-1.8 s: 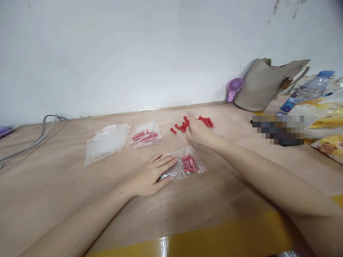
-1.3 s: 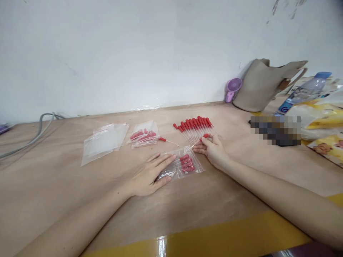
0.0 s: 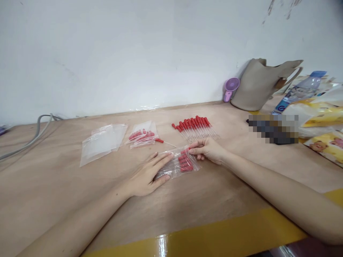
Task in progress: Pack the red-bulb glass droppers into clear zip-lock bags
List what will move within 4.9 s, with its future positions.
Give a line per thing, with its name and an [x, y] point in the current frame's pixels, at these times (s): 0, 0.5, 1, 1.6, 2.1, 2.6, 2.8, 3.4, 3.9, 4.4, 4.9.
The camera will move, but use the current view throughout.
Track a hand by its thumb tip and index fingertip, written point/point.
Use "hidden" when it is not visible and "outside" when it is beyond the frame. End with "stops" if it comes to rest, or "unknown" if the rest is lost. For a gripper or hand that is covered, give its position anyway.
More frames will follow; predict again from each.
clear zip-lock bag: [178, 163] [178, 162] [179, 167] [174, 167] [160, 161] [115, 120] [135, 133] stops
clear zip-lock bag: [97, 148] [97, 148] [97, 148] [97, 148] [97, 148] [97, 148] [97, 148] [93, 148] [125, 121] [173, 164] [172, 163]
red-bulb glass dropper: [182, 153] [175, 157] [176, 160] hidden hidden hidden hidden hidden hidden hidden hidden
red-bulb glass dropper: [166, 143] [166, 143] [166, 143] [166, 143] [166, 143] [166, 143] [166, 143] [166, 143] [177, 140] [201, 144] [197, 145]
left hand: [169, 176]/[175, 156] [168, 176]/[176, 158] [167, 176]/[178, 163] [167, 176]/[175, 159] [163, 176]/[172, 172] [110, 126]/[109, 124] [123, 134]/[123, 135] [112, 139]/[102, 142] [124, 136]/[127, 126] [170, 186]/[177, 166] [170, 185]/[177, 162]
right hand: [187, 153]/[188, 150] [186, 152]/[183, 155] [196, 155]/[187, 156] [189, 160]/[184, 161] [183, 172]/[182, 169] [186, 165]/[185, 165] [186, 165]/[186, 165] [168, 144]/[169, 144] [178, 140]/[175, 138] [202, 137]/[207, 131] [200, 139]/[203, 136]

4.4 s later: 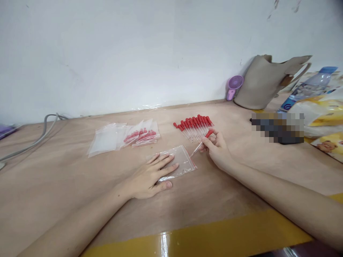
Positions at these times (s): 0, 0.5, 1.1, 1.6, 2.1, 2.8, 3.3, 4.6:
clear zip-lock bag: [174, 163] [173, 162] [175, 162] [175, 161] [175, 160] [181, 159] [182, 160] [179, 160]
red-bulb glass dropper: [202, 143] [198, 145] [204, 139] [197, 144] [186, 154] [178, 163] stops
red-bulb glass dropper: [181, 131] [181, 131] [181, 131] [181, 131] [181, 131] [181, 131] [181, 131] [186, 125]
left hand: [171, 185]/[179, 165] [171, 184]/[179, 161] [172, 184]/[179, 161] [171, 183]/[177, 159] [170, 172]/[175, 152] [170, 174]/[177, 161] [146, 143]/[139, 129] [173, 173]/[178, 158]
right hand: [203, 136]/[209, 130] [202, 138]/[205, 136] [213, 132]/[215, 131] [204, 138]/[207, 138] [194, 154]/[192, 152] [196, 152]/[196, 162] [193, 142]/[200, 146] [187, 126]/[188, 120]

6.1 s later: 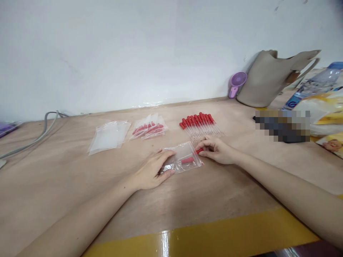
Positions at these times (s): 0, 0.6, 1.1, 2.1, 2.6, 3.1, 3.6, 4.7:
red-bulb glass dropper: [192, 154] [185, 157] [181, 164] stops
red-bulb glass dropper: [186, 131] [186, 131] [187, 128] [206, 136] [202, 141] [186, 158] [179, 160] [179, 160]
left hand: [173, 170]/[177, 153] [173, 170]/[178, 153] [174, 171]/[173, 165] [175, 172]/[180, 157] [175, 172]/[180, 156] [174, 171]/[179, 153] [174, 171]/[180, 154] [174, 173]/[180, 157]
right hand: [199, 153]/[197, 153] [193, 155]/[189, 154] [189, 126]/[191, 127] [203, 132]/[212, 122] [201, 137]/[208, 131] [197, 157]/[196, 154] [194, 159]/[189, 161] [179, 129]/[182, 127]

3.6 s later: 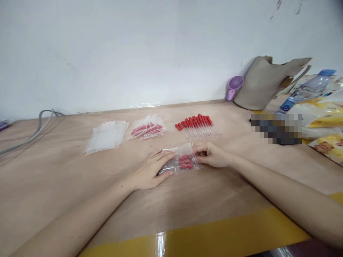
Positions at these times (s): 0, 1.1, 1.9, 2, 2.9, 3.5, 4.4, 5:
red-bulb glass dropper: [183, 133] [180, 129] [203, 139] [200, 141] [191, 152] [178, 158] stops
red-bulb glass dropper: [185, 131] [185, 131] [185, 131] [185, 131] [185, 131] [185, 131] [184, 127] [204, 138]
left hand: [172, 172]/[179, 155] [173, 174]/[179, 158] [172, 174]/[178, 158] [172, 174]/[178, 156] [173, 173]/[174, 147] [173, 173]/[176, 152] [173, 174]/[177, 157] [174, 174]/[178, 154]
right hand: [193, 160]/[187, 162] [178, 130]/[181, 128] [204, 134]/[209, 129] [202, 135]/[207, 131] [198, 151]/[201, 148] [194, 153]/[191, 155] [181, 121]/[184, 126] [206, 133]/[211, 129]

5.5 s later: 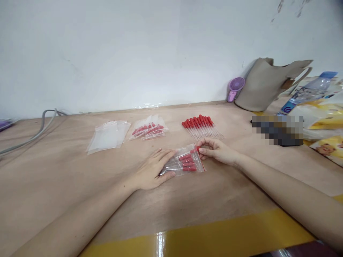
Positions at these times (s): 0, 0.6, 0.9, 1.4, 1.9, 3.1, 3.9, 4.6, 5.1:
clear zip-lock bag: [181, 160] [182, 160] [180, 161] [183, 159] [184, 161] [171, 129] stops
clear zip-lock bag: [104, 138] [104, 138] [104, 138] [104, 138] [104, 138] [104, 138] [146, 152] [187, 166] [186, 166]
red-bulb glass dropper: [192, 151] [182, 155] [179, 156] hidden hidden hidden hidden hidden hidden
red-bulb glass dropper: hidden hidden hidden hidden hidden hidden [195, 129] [205, 138] [202, 145]
left hand: [175, 173]/[178, 152] [176, 172]/[180, 152] [175, 172]/[180, 154] [175, 173]/[180, 154] [175, 173]/[180, 154] [166, 159]/[167, 149] unknown
right hand: [197, 151]/[199, 147] [191, 151]/[192, 151] [194, 151]/[187, 155] [190, 146]/[193, 150] [190, 154]/[192, 145] [172, 130]/[172, 126] [194, 127]/[195, 129] [202, 133]/[207, 120] [203, 140]/[209, 135]

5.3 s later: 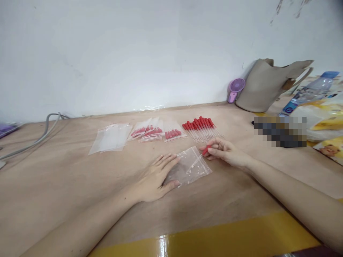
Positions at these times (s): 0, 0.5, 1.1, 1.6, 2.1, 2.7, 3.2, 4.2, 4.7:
red-bulb glass dropper: [199, 157] [197, 167] [194, 170] [188, 173] stops
red-bulb glass dropper: hidden hidden hidden hidden hidden [194, 129] [206, 140] [195, 161] [186, 167]
left hand: [178, 182]/[181, 159] [178, 180]/[182, 161] [179, 182]/[183, 166] [179, 181]/[182, 165] [177, 179]/[185, 171] [178, 180]/[184, 170] [179, 179]/[182, 164] [178, 178]/[182, 160] [178, 178]/[182, 163]
right hand: [208, 150]/[210, 146] [206, 163]/[208, 157] [205, 168]/[207, 167] [201, 154]/[202, 164] [204, 144]/[205, 144] [187, 128]/[192, 124] [203, 134]/[211, 118] [205, 159]/[206, 157] [202, 159]/[199, 162]

